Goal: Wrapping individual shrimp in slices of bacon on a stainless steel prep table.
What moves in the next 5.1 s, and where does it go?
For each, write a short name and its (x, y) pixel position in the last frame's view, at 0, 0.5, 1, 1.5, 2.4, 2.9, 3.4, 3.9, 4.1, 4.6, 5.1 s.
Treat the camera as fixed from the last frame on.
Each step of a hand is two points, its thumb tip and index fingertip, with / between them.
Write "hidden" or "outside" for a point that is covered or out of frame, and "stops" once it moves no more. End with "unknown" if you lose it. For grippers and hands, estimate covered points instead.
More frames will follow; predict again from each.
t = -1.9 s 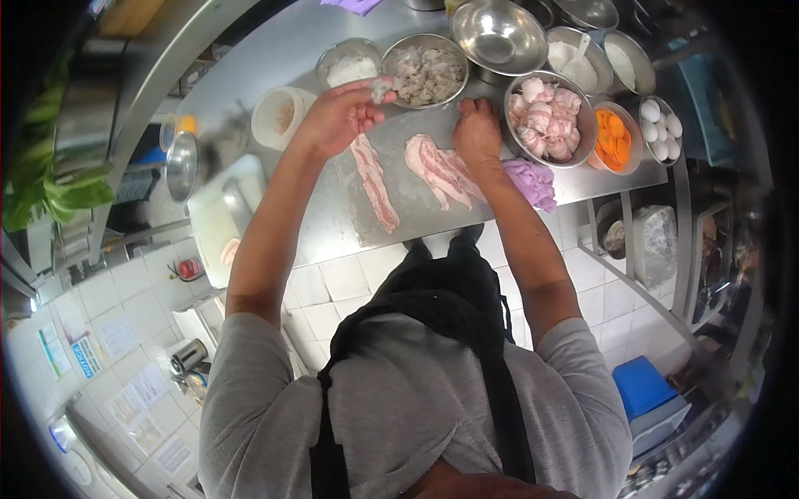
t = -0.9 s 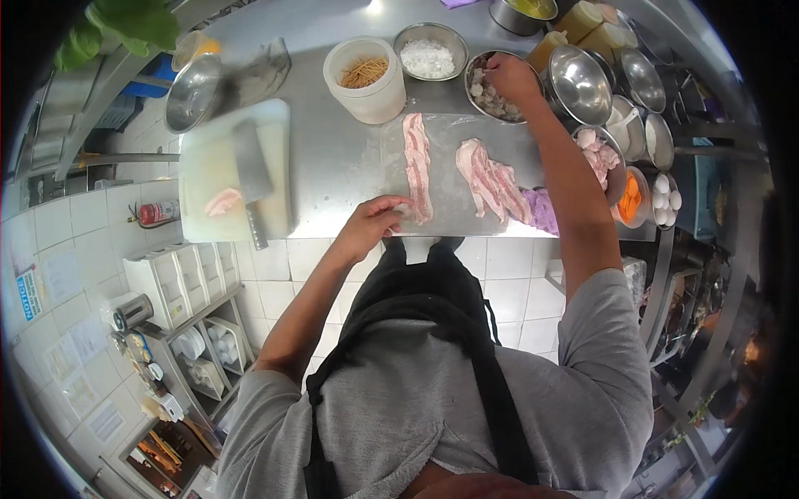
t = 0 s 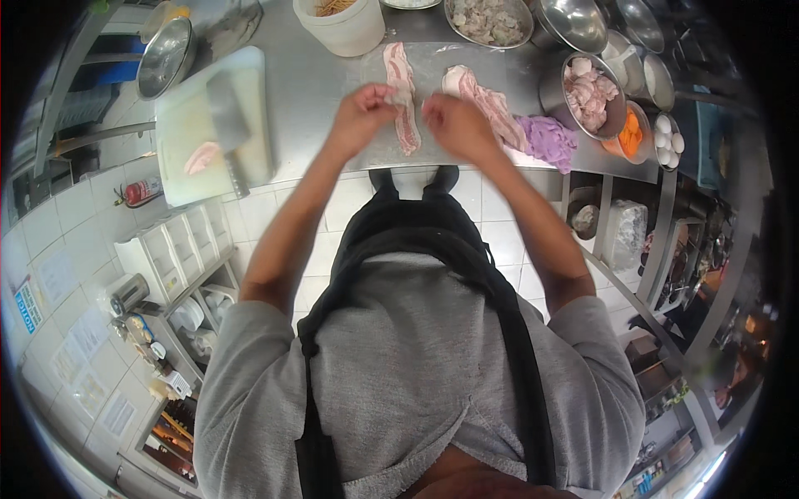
long raw bacon strip: (402, 97) (406, 93) (404, 91) (403, 85) (408, 88) (405, 88) (401, 82) (404, 81) (401, 76) stops
peeled raw shrimp: (396, 97) (413, 127) (415, 123) hidden hidden hidden hidden hidden hidden hidden hidden
left hand: (398, 108)/(399, 91) (399, 133)/(409, 113) (404, 128)/(407, 119) (404, 129)/(408, 110) (410, 134)/(416, 122) (406, 130)/(405, 120) (405, 128)/(403, 116) (404, 116)/(404, 105) (406, 118)/(404, 103) (404, 106)/(403, 95) (401, 99)/(401, 84)
right hand: (431, 112)/(430, 106) (422, 152)/(424, 144) (428, 127)/(423, 119) (424, 118)/(418, 102) outside (420, 128)/(415, 120) (413, 122)/(411, 113) (418, 125)/(419, 108) (420, 110)/(415, 102) (415, 112)/(410, 94) (416, 89)/(413, 76)

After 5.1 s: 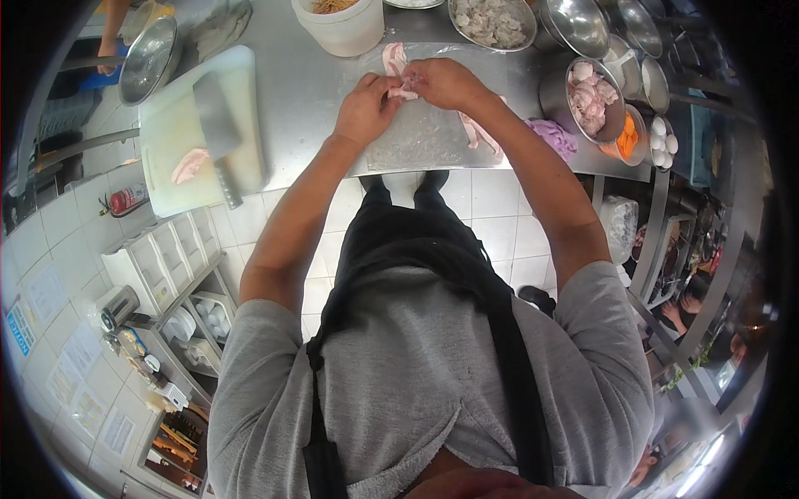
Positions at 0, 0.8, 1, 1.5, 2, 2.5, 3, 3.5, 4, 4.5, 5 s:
long raw bacon strip: (397, 71) (388, 80) (400, 71) (397, 71) (398, 80) (400, 84) (398, 80) (400, 77) (403, 82) (377, 139) (245, 184)
left hand: (398, 102)/(398, 86) (395, 95)/(399, 86) (397, 94)/(400, 86) (392, 88)/(396, 73) (401, 93)/(394, 84) (398, 106)/(399, 82) (396, 95)/(395, 81) (392, 88)/(392, 64) (396, 85)/(404, 73) (368, 114)/(391, 112) (225, 179)/(241, 151)
right hand: (414, 91)/(409, 77) (414, 7)/(412, 1) (418, 95)/(401, 76) (409, 79)/(404, 69) (413, 95)/(404, 79) (411, 97)/(404, 81) (415, 96)/(407, 80) (401, 74)/(401, 65) (415, 84)/(409, 73) (386, 125)/(378, 115) outside

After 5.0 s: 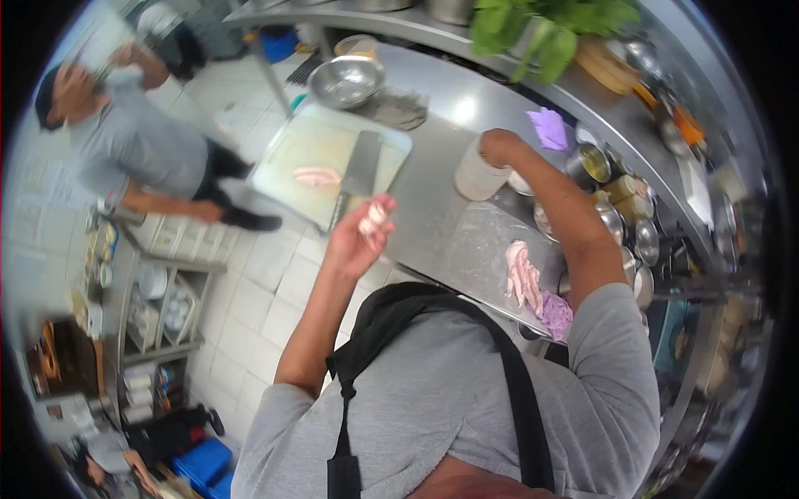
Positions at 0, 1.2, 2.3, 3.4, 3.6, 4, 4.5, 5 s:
long raw bacon strip: (373, 220) (416, 158) (456, 188) (495, 192) (498, 207) (450, 256) hidden hidden
wooden toothpick: hidden hidden (480, 159) (515, 193) (519, 209) hidden hidden hidden
left hand: (368, 204)/(387, 198) (414, 160)/(430, 141) (451, 174)/(466, 165) (495, 174)/(521, 171) (501, 189)/(524, 187) (461, 242)/(467, 246) (586, 273)/(576, 253) (379, 89)/(365, 83)
right hand: (492, 154)/(493, 155) (479, 165)/(477, 157) (487, 161)/(485, 156) (517, 187)/(513, 177) (517, 205)/(515, 197) (522, 292)/(528, 284) (564, 346)/(566, 341) (550, 307)/(550, 302)

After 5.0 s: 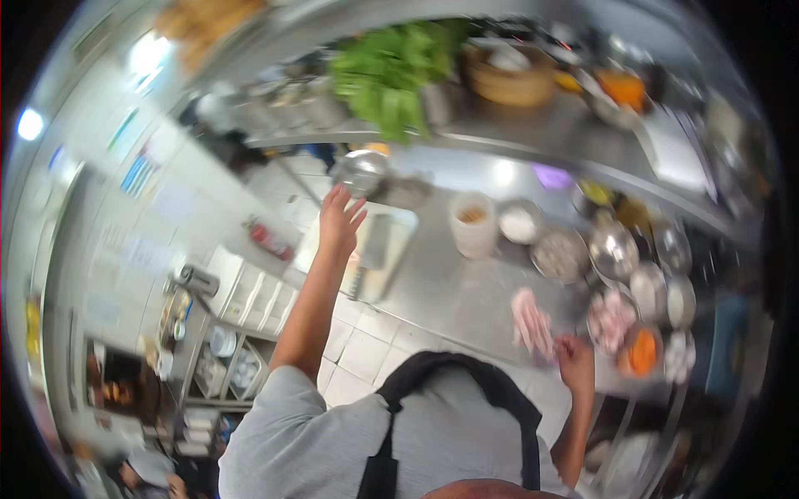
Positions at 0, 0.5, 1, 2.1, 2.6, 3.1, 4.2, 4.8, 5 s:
white paper order ticket: (217, 91) (217, 91) (361, 150) hidden hidden hidden hidden hidden hidden
pile of raw bacon slices: (532, 323) (532, 323) (532, 323) (532, 323) (523, 323) (523, 317) (518, 308) (525, 325) (525, 325)
left hand: (342, 189)/(340, 184) (216, 106)/(222, 103) (362, 175)/(367, 161) unknown
right hand: (559, 347)/(559, 341) (517, 328)/(519, 319) (490, 324)/(496, 318) (561, 367)/(564, 359) (543, 385)/(547, 380) (548, 337)/(549, 334) (518, 335)/(520, 323) (520, 323)/(522, 315) (522, 320)/(524, 311)

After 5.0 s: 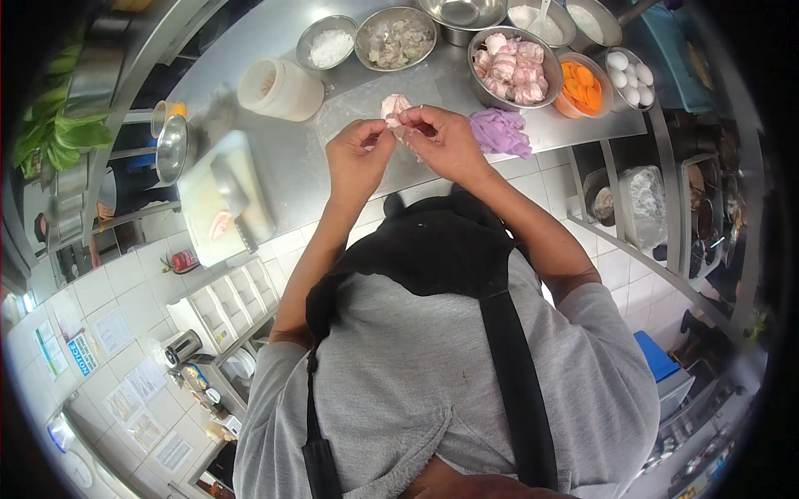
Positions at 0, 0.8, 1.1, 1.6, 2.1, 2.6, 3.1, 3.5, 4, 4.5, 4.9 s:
raw bacon slice: hidden hidden hidden hidden (367, 121) (318, 135) (324, 144) (327, 160) (332, 167) (346, 138) (331, 137)
raw bacon slice: hidden hidden hidden hidden (420, 106) (475, 83) (447, 95) (442, 99) (429, 116) stops
left hand: (387, 133)/(390, 126) (385, 127)/(384, 116) (396, 125)/(390, 113) (396, 123)/(398, 113) (359, 121)/(376, 108) (298, 142)/(314, 125) (296, 136)/(300, 127) (314, 148)/(321, 138) (321, 141)/(329, 133) (351, 118)/(346, 111) (369, 157)/(370, 142)
right hand: (405, 132)/(401, 121) (404, 111)/(393, 109) (407, 117)/(400, 108) (411, 124)/(406, 114) (444, 104)/(432, 97) (521, 81)/(484, 58) (477, 80)/(460, 78) (478, 74)/(450, 75) (374, 162)/(367, 149) (379, 156)/(383, 147) (395, 157)/(398, 153)

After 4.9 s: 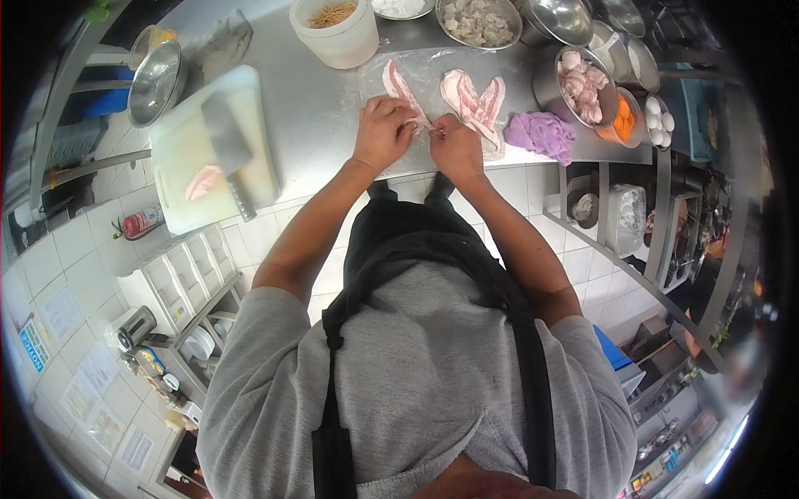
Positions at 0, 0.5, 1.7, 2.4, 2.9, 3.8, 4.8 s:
raw bacon slice: (491, 102) (491, 102) hidden (422, 146) (412, 106) (408, 115) (404, 110)
left hand: (409, 126)/(415, 111) (414, 126)/(415, 118) (438, 117)/(434, 109) (407, 132)/(396, 117) (404, 85)/(399, 64) (405, 92)/(413, 63) (394, 119)/(397, 102)
right hand: (436, 133)/(439, 129) (431, 156)/(425, 150) (483, 95)/(486, 86) (444, 170)/(448, 164) (440, 138)/(431, 132) (428, 159)/(420, 152) (429, 174)/(419, 162)

